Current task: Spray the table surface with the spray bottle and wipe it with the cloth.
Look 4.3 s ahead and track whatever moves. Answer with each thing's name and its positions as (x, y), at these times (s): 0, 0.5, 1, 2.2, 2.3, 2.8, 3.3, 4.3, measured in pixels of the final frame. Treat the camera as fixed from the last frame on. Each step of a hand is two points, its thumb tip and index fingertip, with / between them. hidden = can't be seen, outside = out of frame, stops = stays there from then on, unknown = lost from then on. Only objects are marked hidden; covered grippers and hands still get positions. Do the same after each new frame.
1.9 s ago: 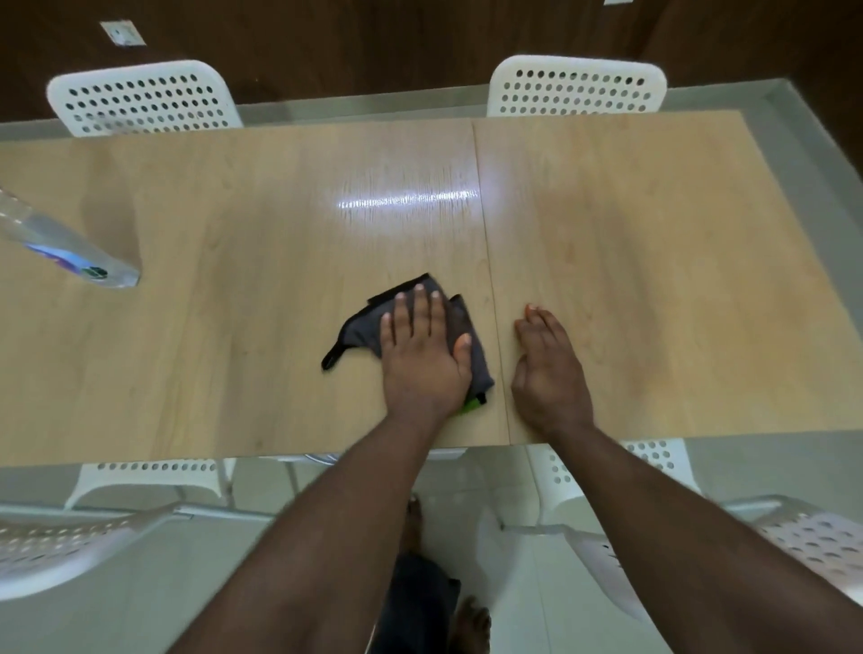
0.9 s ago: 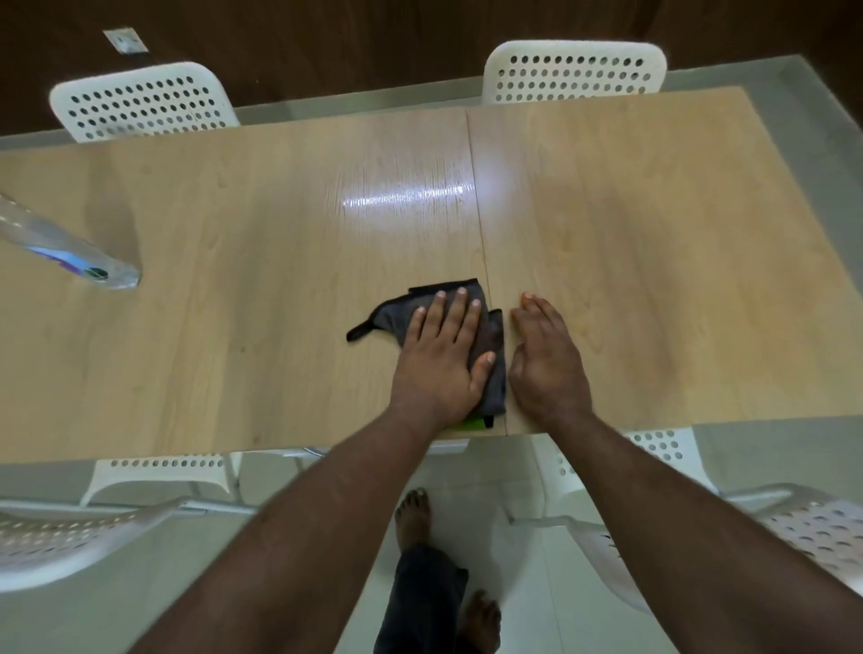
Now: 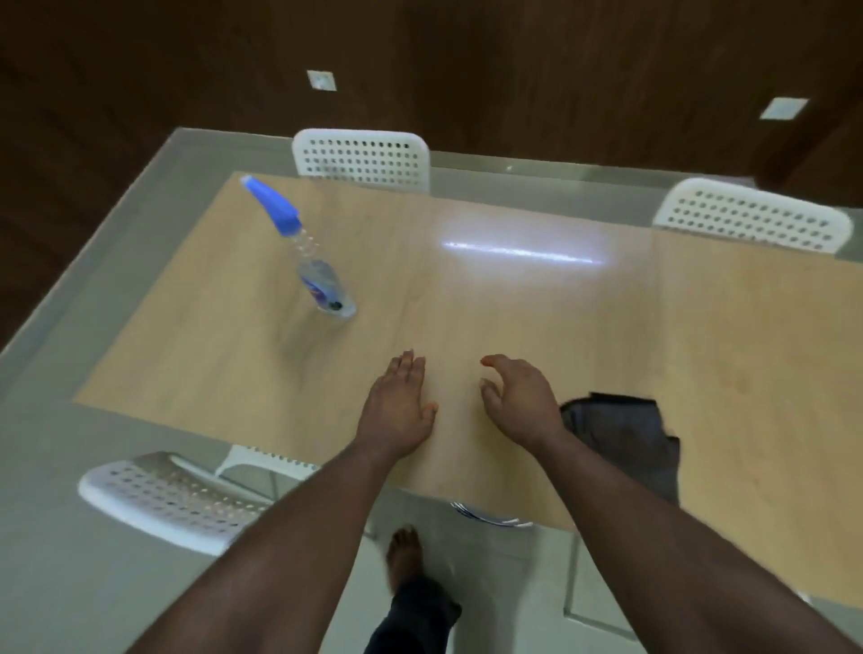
clear spray bottle with blue nozzle: (311, 263) (311, 263) (313, 262) (809, 457) (857, 477) outside outside (781, 309)
left hand: (435, 401)/(417, 352) (326, 377)/(281, 324) (326, 378)/(278, 327) (675, 497)/(661, 420) (712, 512)/(696, 433) (748, 465)/(745, 395) (741, 429)/(729, 360) (718, 341)/(704, 268)
right hand: (486, 386)/(486, 362) (324, 318)/(345, 284) (299, 292)/(309, 276) (762, 490)/(787, 480) (810, 505)/(836, 500) outside (846, 398)/outside (751, 249)/(747, 255)

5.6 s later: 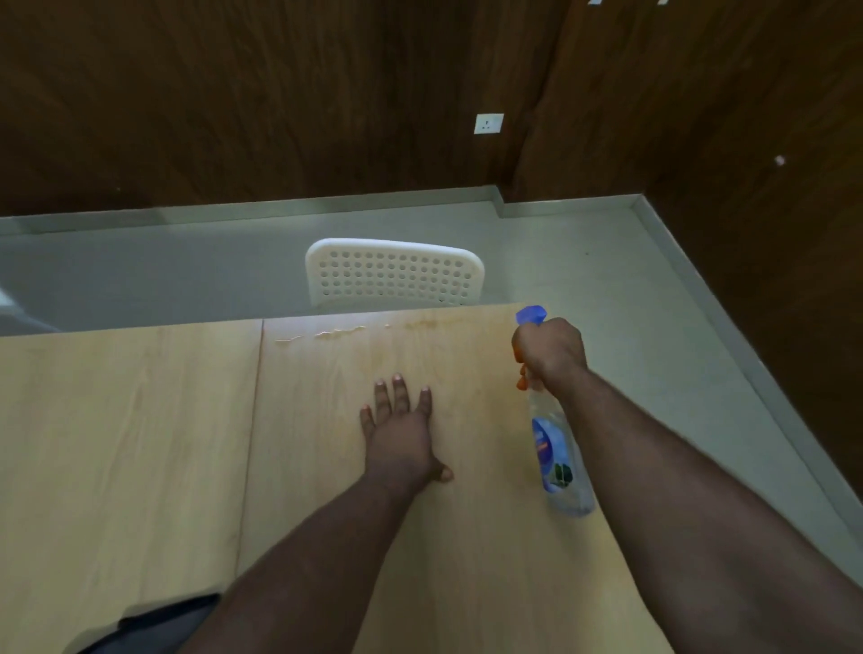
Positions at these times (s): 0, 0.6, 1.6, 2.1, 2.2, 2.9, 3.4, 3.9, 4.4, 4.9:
clear spray bottle with blue nozzle: (547, 421) (642, 570) outside outside outside outside (338, 517) (468, 510) (510, 560) outside
left hand: (448, 468)/(419, 380) (475, 503)/(466, 452) outside outside outside outside/(256, 556) (319, 544)/(285, 454) (394, 542)/(367, 446) (414, 586)/(379, 480) (379, 648)/(324, 535)
right hand: (528, 347)/(525, 355) (613, 483)/(607, 479) outside outside outside (277, 629)/(288, 627) (301, 432)/(305, 440) (445, 407)/(447, 421) (476, 459)/(477, 467) (375, 560)/(378, 561)

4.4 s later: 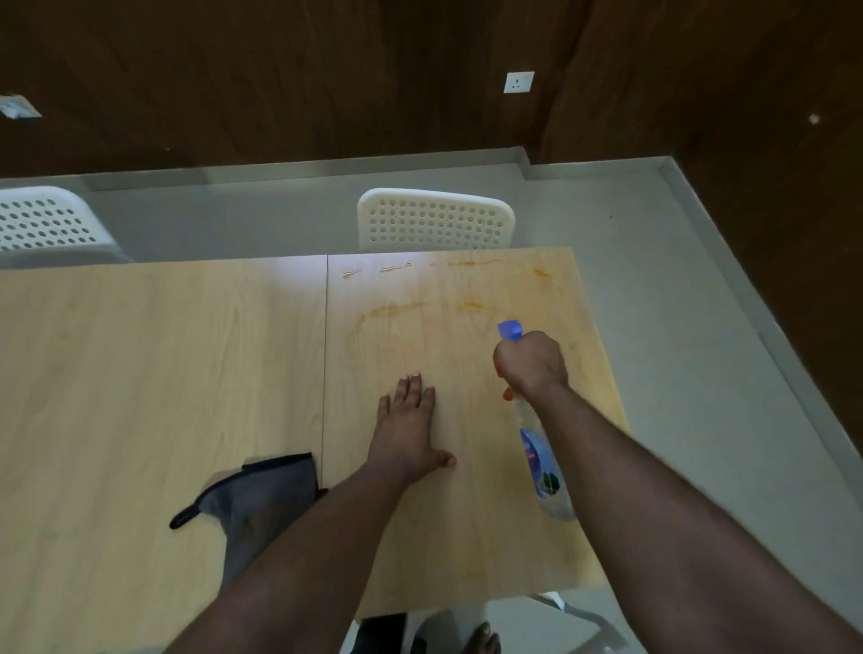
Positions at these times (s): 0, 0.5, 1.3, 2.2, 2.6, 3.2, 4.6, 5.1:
clear spray bottle with blue nozzle: (531, 426) (466, 489) (579, 582) (633, 653) outside (485, 592) (251, 394) (148, 386)
left hand: (455, 454)/(426, 379) (430, 491)/(386, 414) (484, 553)/(438, 467) (500, 582)/(462, 500) (496, 595)/(452, 514) (386, 563)/(345, 495) (273, 526)/(247, 471) (273, 531)/(222, 464)
right hand: (507, 354)/(507, 362) (432, 416)/(433, 421) (553, 487)/(543, 493) (614, 541)/(604, 543) (552, 602)/(544, 598) (459, 529)/(451, 515) (245, 423)/(259, 402) (167, 420)/(169, 400)

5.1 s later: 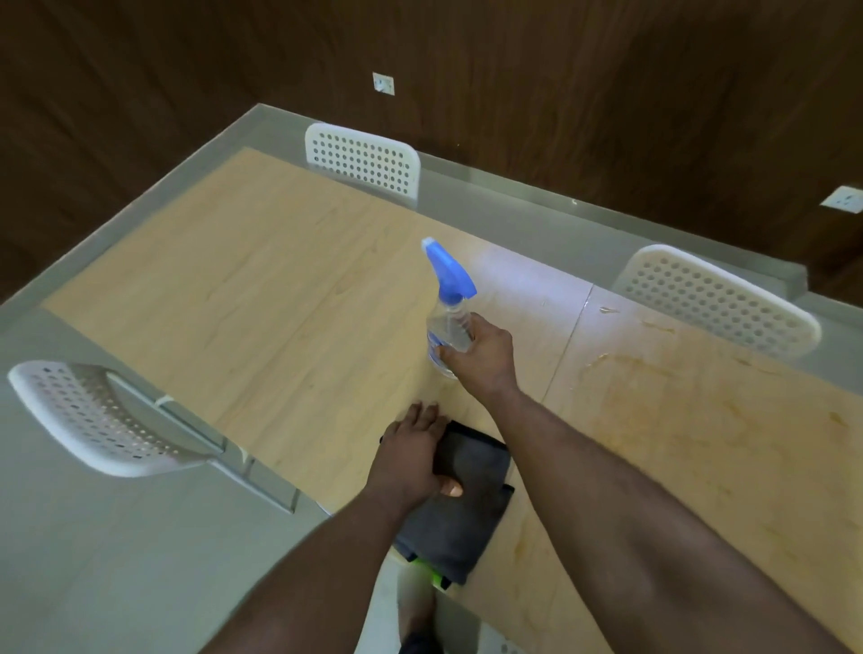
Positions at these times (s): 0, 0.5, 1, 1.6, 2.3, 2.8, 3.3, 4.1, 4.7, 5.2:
dark grey cloth with green underside: (456, 499) (456, 499) (476, 539) (509, 596) (518, 606) (520, 598) (549, 624) (715, 651) (737, 650) (651, 645)
left hand: (458, 490)/(443, 409) (461, 486)/(465, 418) (501, 531)/(490, 482) (536, 582)/(499, 541) (542, 582)/(506, 541) (546, 585)/(476, 598) (548, 628)/outside outside outside outside
right hand: (444, 351)/(451, 337) (474, 394)/(493, 352) (558, 517)/(543, 483) (561, 549)/(539, 506) (562, 551)/(538, 505) (569, 558)/(540, 515) (563, 566)/(534, 517) (719, 609)/(693, 578) outside/(750, 620) (651, 614)/(635, 585)

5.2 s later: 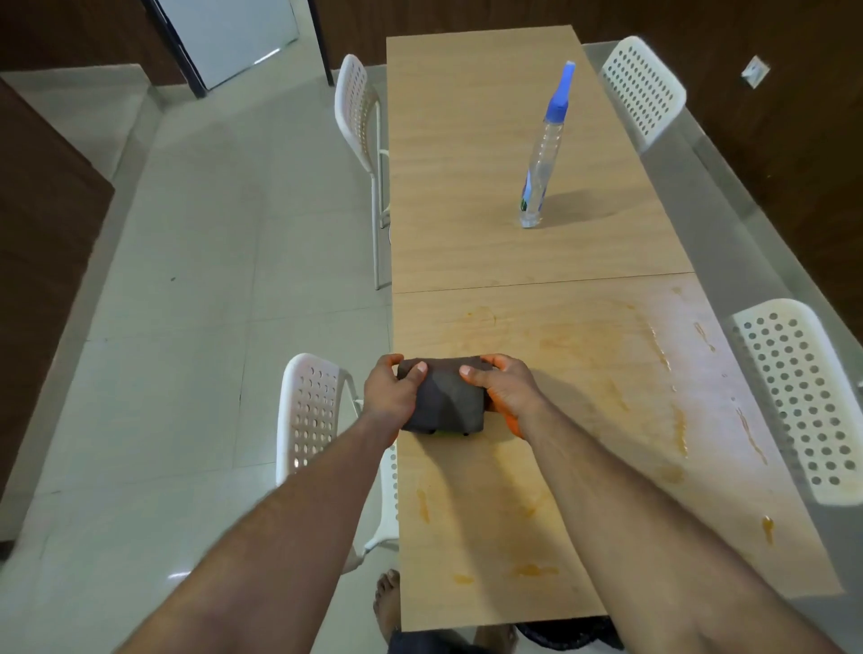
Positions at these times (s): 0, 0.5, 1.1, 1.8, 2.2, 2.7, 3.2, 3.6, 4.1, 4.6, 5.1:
dark grey cloth with green underside: (444, 394) (435, 351) (433, 308) (421, 333) (418, 304) (410, 301) (407, 313) (410, 359) (409, 342) (410, 455) (420, 580)
left hand: (424, 362)/(405, 357) (430, 339)/(412, 314) (450, 307)/(418, 278) (445, 332)/(428, 303) (441, 304)/(430, 278) (429, 303)/(405, 276) (425, 309)/(404, 287) (427, 358)/(406, 332) (425, 341)/(403, 315) (429, 457)/(405, 418) (441, 586)/(409, 535)
right hand: (460, 369)/(470, 362) (464, 327)/(483, 307) (469, 347)/(476, 317) (470, 343)/(476, 317) (467, 344)/(468, 319) (465, 345)/(468, 317) (462, 344)/(468, 316) (460, 345)/(463, 320) (456, 345)/(460, 324) (469, 478)/(465, 448) (472, 498)/(471, 458)

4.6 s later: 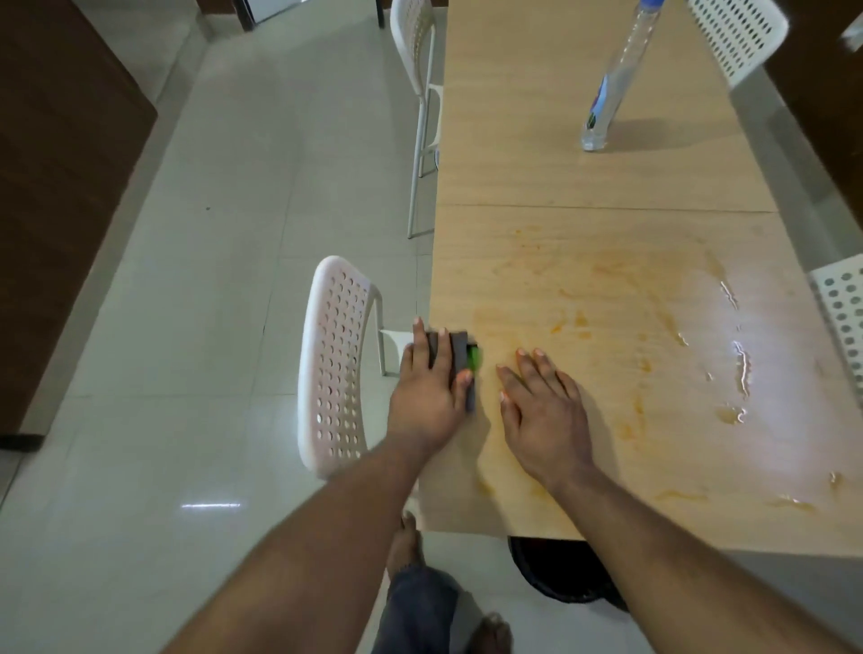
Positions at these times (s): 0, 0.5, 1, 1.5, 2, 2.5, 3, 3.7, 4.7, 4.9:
dark grey cloth with green underside: (444, 367) (444, 489) (443, 493) (444, 485) (450, 440) (451, 415) (450, 383) (452, 305) (479, 252) (460, 227)
left hand: (465, 370)/(441, 330) (466, 497)/(436, 444) (466, 498)/(433, 450) (470, 487)/(440, 437) (480, 450)/(456, 400) (479, 424)/(458, 376) (477, 388)/(453, 346) (476, 307)/(451, 273) (509, 260)/(499, 226) (486, 226)/(472, 198)
right hand: (507, 395)/(504, 368) (508, 415)/(510, 378) (509, 416)/(510, 379) (508, 416)/(509, 379) (511, 415)/(513, 378) (512, 412)/(513, 376) (511, 414)/(512, 379) (534, 305)/(534, 283) stops

